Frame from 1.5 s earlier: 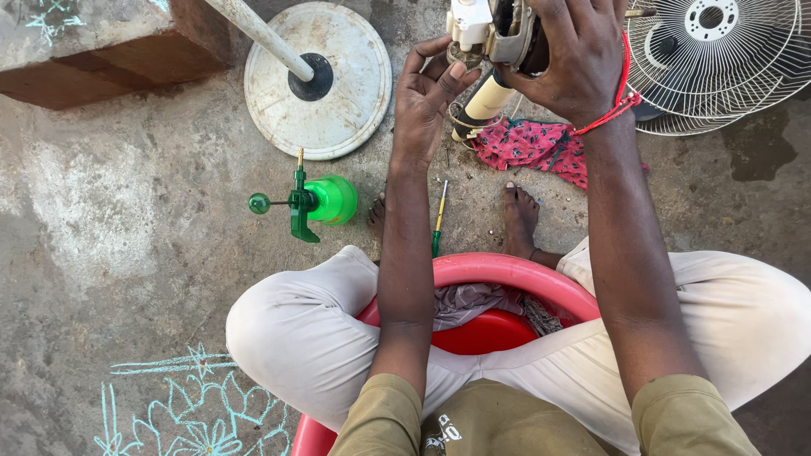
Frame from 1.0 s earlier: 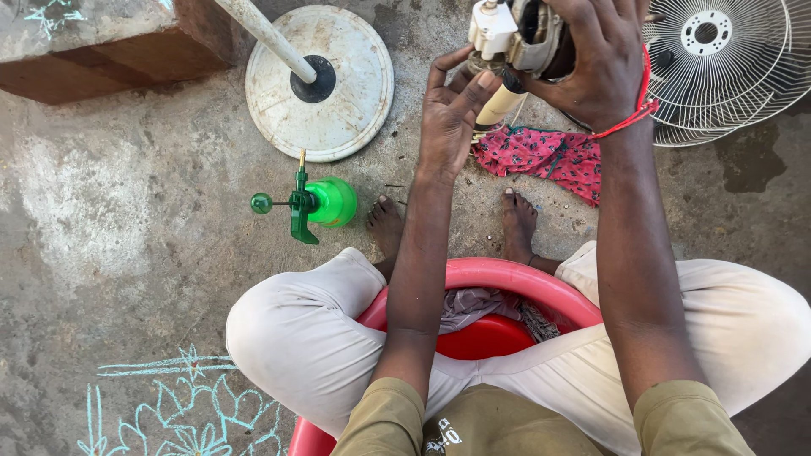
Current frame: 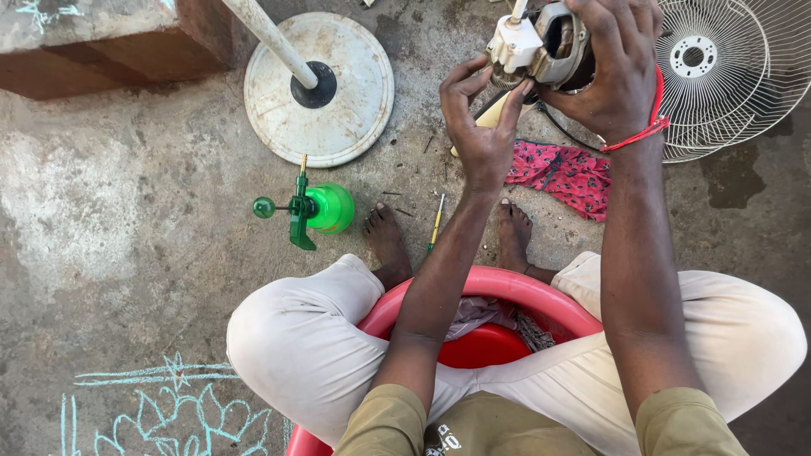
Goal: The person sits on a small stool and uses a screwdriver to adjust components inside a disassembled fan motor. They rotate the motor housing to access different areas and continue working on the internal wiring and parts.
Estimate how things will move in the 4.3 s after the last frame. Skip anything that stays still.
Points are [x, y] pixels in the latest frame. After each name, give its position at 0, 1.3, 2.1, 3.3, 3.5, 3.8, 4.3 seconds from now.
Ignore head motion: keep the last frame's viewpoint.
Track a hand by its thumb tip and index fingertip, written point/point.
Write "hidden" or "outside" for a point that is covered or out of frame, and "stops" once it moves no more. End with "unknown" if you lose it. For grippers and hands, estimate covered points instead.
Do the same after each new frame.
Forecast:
fan motor assembly: [558, 46] [565, 45] [552, 41] [539, 45] stops
left hand: [528, 89]/[490, 71] [489, 90]/[504, 74] [496, 79]/[504, 64] [516, 82]/outside [518, 95]/[500, 3] [514, 109]/[513, 8] [508, 114]/[507, 13]
right hand: [539, 84]/[576, 10] [538, 88]/[577, 8] [536, 77]/outside [526, 96]/[563, 5] [520, 110]/outside [529, 120]/outside [527, 115]/[576, 5]

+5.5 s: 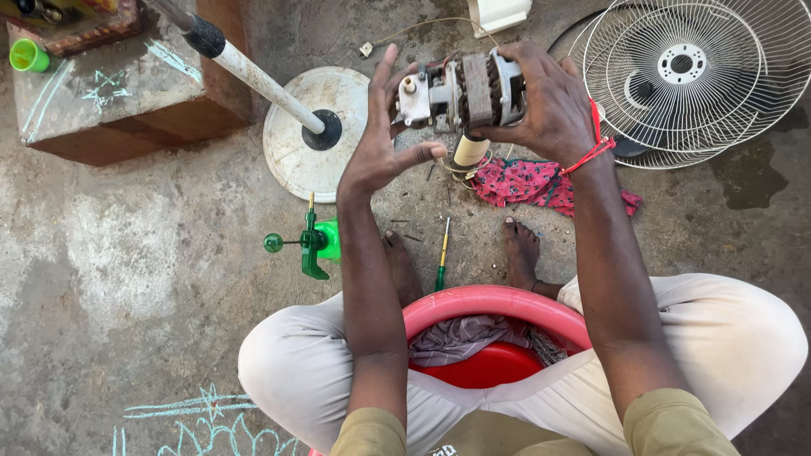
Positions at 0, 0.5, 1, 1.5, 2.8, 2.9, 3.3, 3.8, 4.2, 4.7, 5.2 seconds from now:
fan motor assembly: [471, 91] [480, 101] [470, 122] [470, 121] [462, 122] [463, 121] [474, 116] [472, 117] [474, 115] [483, 116] [478, 112]
left hand: [443, 155]/[401, 62] [441, 112]/[436, 85] [428, 115]/[432, 102] [424, 112]/[429, 105] [407, 104]/[419, 109] [411, 112]/[416, 103] [428, 140]/[415, 90] [421, 139]/[415, 93] [425, 144]/[419, 101] [456, 161]/[435, 85] [465, 163]/[432, 82]
right hand: [473, 141]/[502, 54] [485, 149]/[514, 73] [485, 170]/[486, 81] [486, 167]/[480, 82] [493, 175]/[493, 77] [493, 175]/[495, 77] [501, 168]/[512, 80] [501, 167]/[512, 80] [505, 169]/[506, 81] [727, 19]/outside [593, 36]/[563, 26]

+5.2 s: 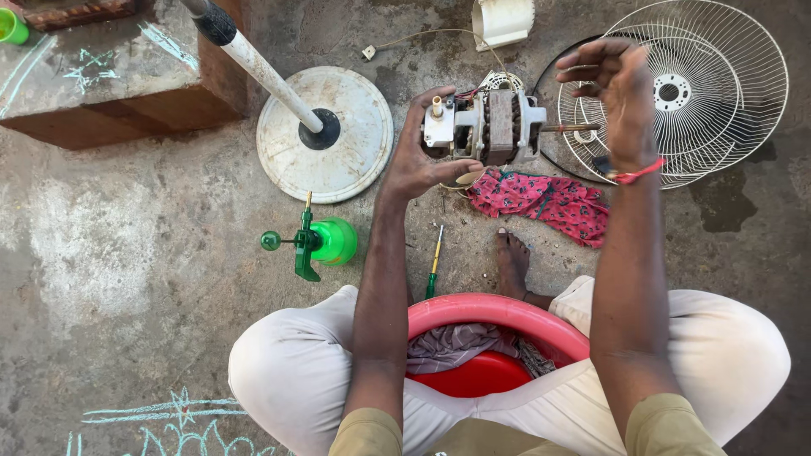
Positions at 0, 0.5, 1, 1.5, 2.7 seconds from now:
fan motor assembly: [494, 125] [500, 124] [502, 121] [501, 123] [510, 117]
left hand: [478, 174]/[451, 93] [481, 173]/[455, 92] [479, 168]/[457, 91] [474, 164]/[454, 94] [493, 162]/[464, 105]
right hand: [619, 63]/[582, 52] [512, 168]/[522, 87] [514, 165]/[524, 87] [514, 166]/[522, 87] [512, 159]/[533, 83]

